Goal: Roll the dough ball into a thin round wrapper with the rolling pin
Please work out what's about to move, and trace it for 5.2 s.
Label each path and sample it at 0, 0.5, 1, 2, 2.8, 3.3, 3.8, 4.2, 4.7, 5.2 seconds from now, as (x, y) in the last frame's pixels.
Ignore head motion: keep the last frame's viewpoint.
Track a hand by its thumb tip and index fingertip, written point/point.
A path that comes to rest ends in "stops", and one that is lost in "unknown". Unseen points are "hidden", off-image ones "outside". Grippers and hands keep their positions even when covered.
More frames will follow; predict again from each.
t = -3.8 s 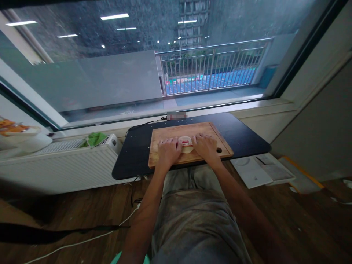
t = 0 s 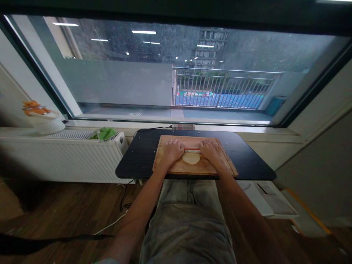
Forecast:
left hand: (183, 143)/(180, 147) (181, 149)/(178, 153) (181, 143)/(179, 142) (181, 150)/(180, 145) (181, 147)/(180, 148) (179, 152)/(178, 150) (180, 150)/(179, 149) (181, 148)/(179, 150) (180, 155)/(178, 149) (181, 151)/(179, 150)
right hand: (202, 145)/(201, 146) (204, 150)/(203, 153) (201, 146)/(201, 148) (204, 150)/(205, 154) (203, 146)/(203, 150) (204, 153)/(204, 157) (203, 150)/(202, 153) (203, 147)/(203, 152) (204, 154)/(202, 157) (204, 149)/(203, 154)

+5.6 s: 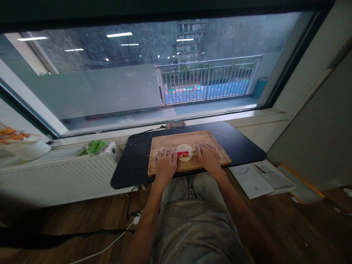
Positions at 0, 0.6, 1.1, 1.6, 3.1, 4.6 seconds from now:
left hand: (175, 153)/(174, 150) (177, 156)/(175, 150) (178, 153)/(176, 148) (178, 149)/(177, 145) (181, 159)/(177, 148) (180, 151)/(176, 143)
right hand: (198, 147)/(196, 149) (197, 149)/(195, 149) (197, 146)/(195, 149) (196, 143)/(196, 146) (192, 156)/(194, 148) (187, 150)/(191, 142)

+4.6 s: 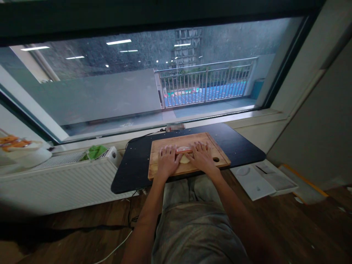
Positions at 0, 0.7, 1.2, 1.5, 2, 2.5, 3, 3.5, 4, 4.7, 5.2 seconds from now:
wooden rolling pin with red label: (184, 150) (184, 148) (183, 150) (183, 145) (183, 143) (181, 144) (183, 140) (183, 141) (183, 141) (182, 138) (181, 154)
right hand: (186, 153)/(190, 144) (187, 149)/(188, 142) (188, 151)/(188, 144) (186, 144)/(185, 142) (185, 143)/(183, 142) (188, 143)/(186, 140) (188, 141)/(188, 139) (188, 142)/(188, 140) (189, 142)/(188, 140) (188, 140)/(185, 136) (190, 147)/(189, 148)

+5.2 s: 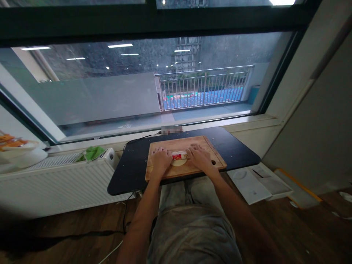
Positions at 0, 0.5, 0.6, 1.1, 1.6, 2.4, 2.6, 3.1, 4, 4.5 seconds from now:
left hand: (168, 151)/(168, 153) (166, 154)/(165, 154) (166, 152)/(165, 151) (166, 151)/(166, 154) (165, 150)/(164, 145) (168, 152)/(168, 151) (170, 148)/(169, 150) (172, 155)/(171, 149) (175, 152)/(173, 149) (176, 157)/(175, 152)

